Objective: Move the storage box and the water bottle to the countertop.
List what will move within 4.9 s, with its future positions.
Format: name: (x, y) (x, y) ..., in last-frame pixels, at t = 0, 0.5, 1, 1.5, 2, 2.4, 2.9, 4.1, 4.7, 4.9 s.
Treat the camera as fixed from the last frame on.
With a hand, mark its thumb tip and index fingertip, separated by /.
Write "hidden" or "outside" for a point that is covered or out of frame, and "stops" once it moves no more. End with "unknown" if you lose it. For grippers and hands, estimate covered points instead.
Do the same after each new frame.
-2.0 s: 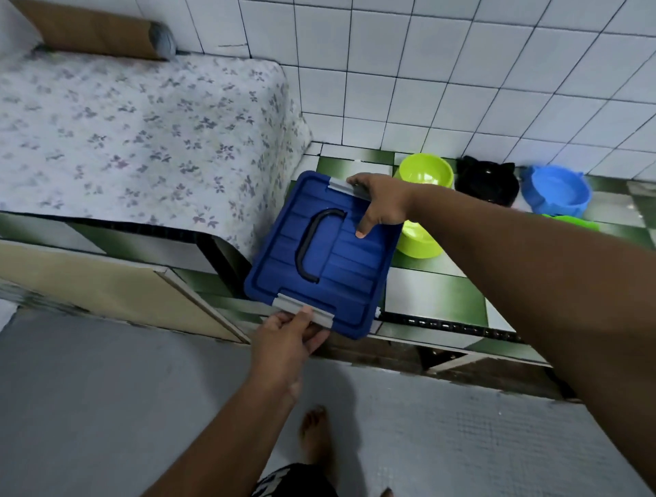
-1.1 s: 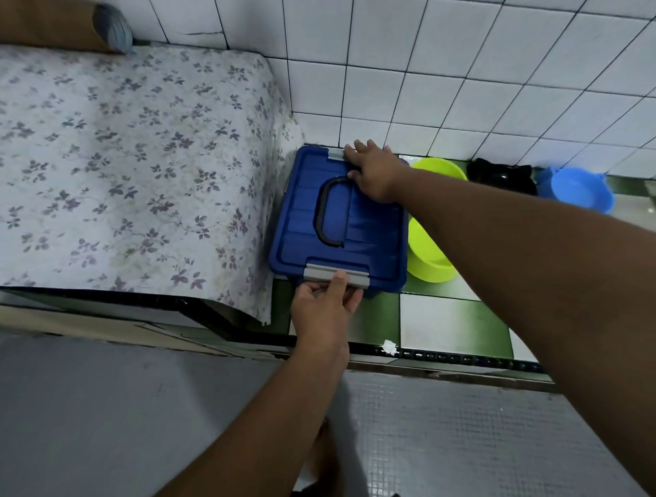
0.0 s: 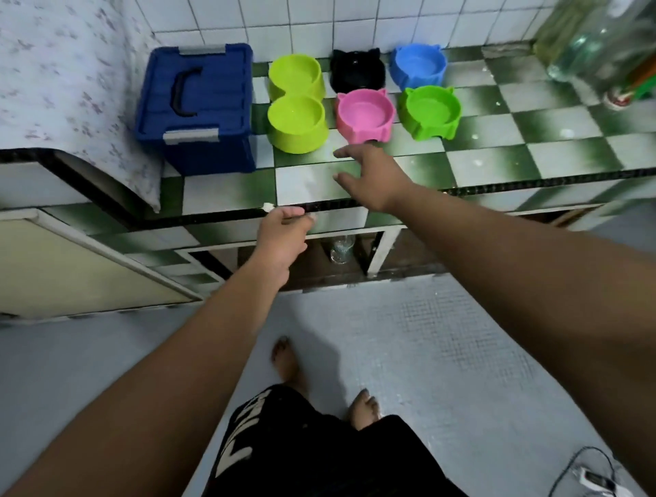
clear water bottle with green label: (342, 249) (342, 249) (344, 242) (342, 249) (362, 270) (411, 251) (535, 181) outside outside outside
left hand: (312, 213)/(304, 212) (342, 279)/(334, 276) (341, 259)/(333, 252) (344, 265)/(340, 251) (357, 295)/(359, 275) (406, 285)/(395, 247) (499, 226)/(476, 188) (581, 71)/(580, 50) (599, 65)/(578, 42) (585, 74)/(566, 47)
right hand: (337, 176)/(338, 157) (369, 268)/(373, 265) (340, 246)/(357, 231) (335, 257)/(347, 239) (354, 273)/(370, 254) (399, 247)/(423, 224) (514, 157)/(549, 132) outside outside (616, 24)/(650, 20)

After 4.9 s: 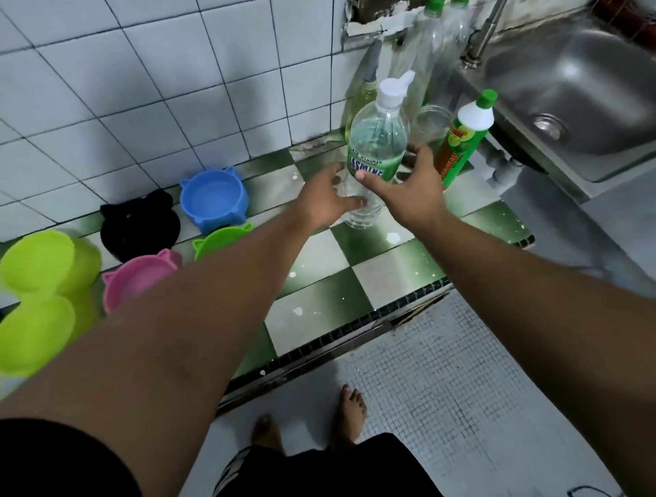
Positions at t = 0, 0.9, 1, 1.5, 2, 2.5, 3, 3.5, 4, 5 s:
clear water bottle with green label: (374, 159) (195, 304) (195, 304) hidden hidden hidden hidden hidden hidden hidden
left hand: (366, 203)/(345, 168) (62, 347)/(55, 327) (7, 368)/outside outside outside outside outside outside outside outside
right hand: (358, 173)/(402, 147) (76, 313)/(111, 301) (21, 334)/(57, 319) outside outside outside outside outside outside outside

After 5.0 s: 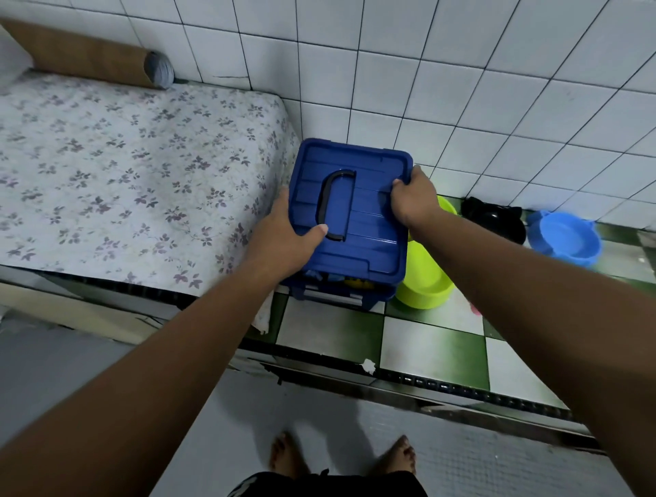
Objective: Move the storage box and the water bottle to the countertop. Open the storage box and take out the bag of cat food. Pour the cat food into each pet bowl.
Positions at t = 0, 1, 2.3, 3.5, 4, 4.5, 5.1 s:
blue box lid with black handle: (348, 210) (149, 186) (147, 186) (147, 186) (147, 186) (147, 186) hidden
light blue cat food bag: hidden hidden (340, 236) (368, 184) (462, 162) (589, 181) (624, 208)
left hand: (325, 222)/(282, 185) (153, 197)/(135, 170) (312, 247)/(310, 234) (320, 165)/(311, 154) (420, 210)/(404, 164) (569, 241)/(535, 201) outside/(611, 234)
right hand: (401, 181)/(399, 179) (165, 173)/(210, 145) (372, 251)/(368, 247) (414, 142)/(408, 143) (543, 115)/(529, 119) outside/(652, 132) (639, 158)/(631, 160)

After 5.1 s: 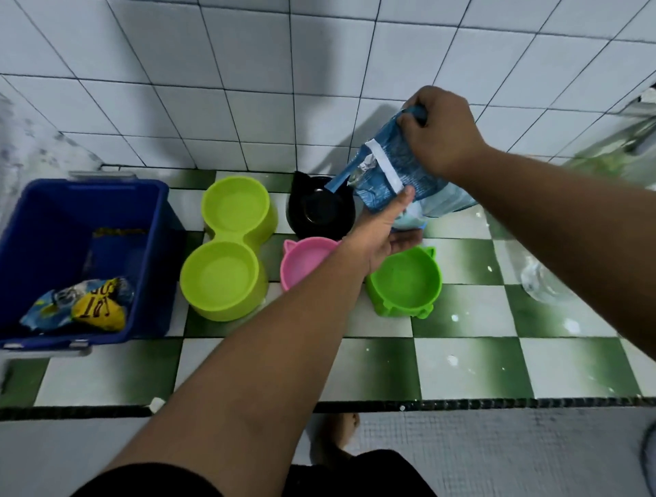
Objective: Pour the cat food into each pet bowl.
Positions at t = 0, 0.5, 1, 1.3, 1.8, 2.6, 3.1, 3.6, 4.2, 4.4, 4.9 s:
light blue cat food bag: (405, 174) (393, 170) (379, 173) (379, 174) (376, 172) (375, 172) (375, 165) (382, 164) (379, 166) (381, 167) (396, 164)
left hand: (428, 192)/(412, 203) (414, 182)/(406, 199) (395, 179)/(407, 199) (398, 173)/(407, 194) (391, 171)/(411, 191) (380, 169)/(409, 190) (387, 170)/(407, 192) (414, 184)/(406, 195) (416, 183)/(416, 198) (414, 186)/(413, 198) (424, 191)/(406, 196)
right hand: (407, 112)/(406, 115) (378, 109)/(385, 113) (352, 116)/(368, 119) (349, 119)/(369, 124) (345, 122)/(366, 121) (341, 117)/(358, 121) (338, 113)/(356, 122) (343, 111)/(352, 115) (336, 115)/(345, 119) (340, 116)/(351, 119) (367, 102)/(372, 110)

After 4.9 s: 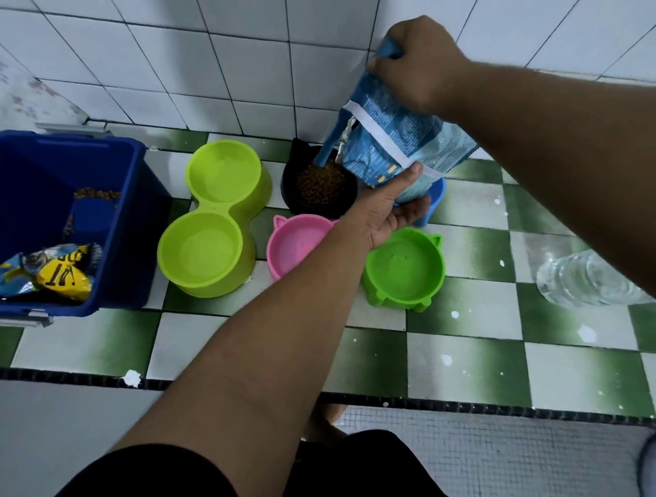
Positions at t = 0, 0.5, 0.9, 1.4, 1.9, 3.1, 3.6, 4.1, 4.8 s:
light blue cat food bag: (403, 135) (422, 120) (487, 143) (483, 165) (484, 160) (493, 158) (483, 166) (394, 229) (358, 243)
left hand: (432, 170)/(414, 174) (443, 170)/(422, 170) (525, 191)/(497, 198) (535, 187)/(511, 207) (531, 177)/(510, 199) (551, 184)/(514, 196) (503, 211)/(470, 211) (423, 252)/(424, 262) (385, 259)/(407, 262)
right hand: (373, 54)/(380, 65) (417, 24)/(434, 44) (465, 58)/(471, 68) (457, 94)/(463, 100) (457, 89)/(463, 97) (483, 73)/(490, 84) (518, 61)/(516, 69) (353, 148)/(362, 152) (292, 175)/(309, 171)

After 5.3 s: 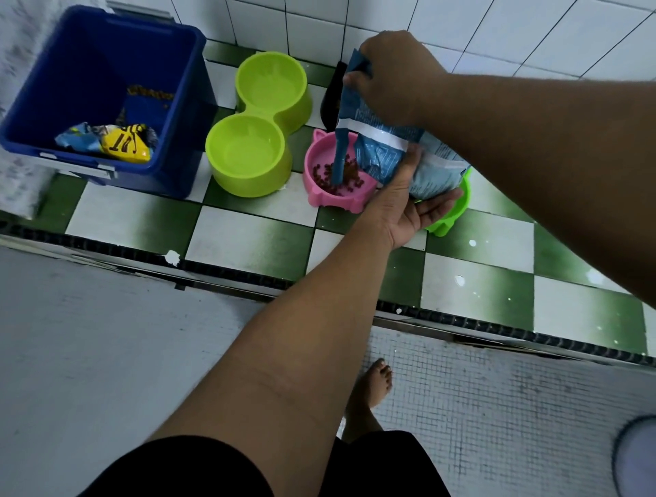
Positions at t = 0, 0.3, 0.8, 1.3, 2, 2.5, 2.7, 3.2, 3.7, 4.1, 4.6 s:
light blue cat food bag: (398, 143) (402, 142) (428, 133) (509, 130) (513, 174) (511, 173) (511, 174) (510, 174) (517, 174) (522, 175) (557, 182)
left hand: (430, 147)/(443, 178) (429, 151)/(444, 182) (448, 148)/(440, 174) (509, 153)/(497, 172) (564, 184)/(548, 200) (542, 184)/(544, 209) (545, 185)/(547, 210) (539, 182)/(543, 212) (547, 183)/(545, 212) (549, 180)/(538, 214) (538, 194)/(507, 209)
right hand: (346, 66)/(362, 69) (355, 61)/(366, 64) (397, 40)/(398, 51) (501, 17)/(492, 29) (476, 105)/(478, 107) (474, 100)/(482, 104) (476, 100)/(484, 105) (472, 99)/(479, 102) (491, 97)/(491, 101) (508, 92)/(503, 99) (607, 95)/(588, 113)

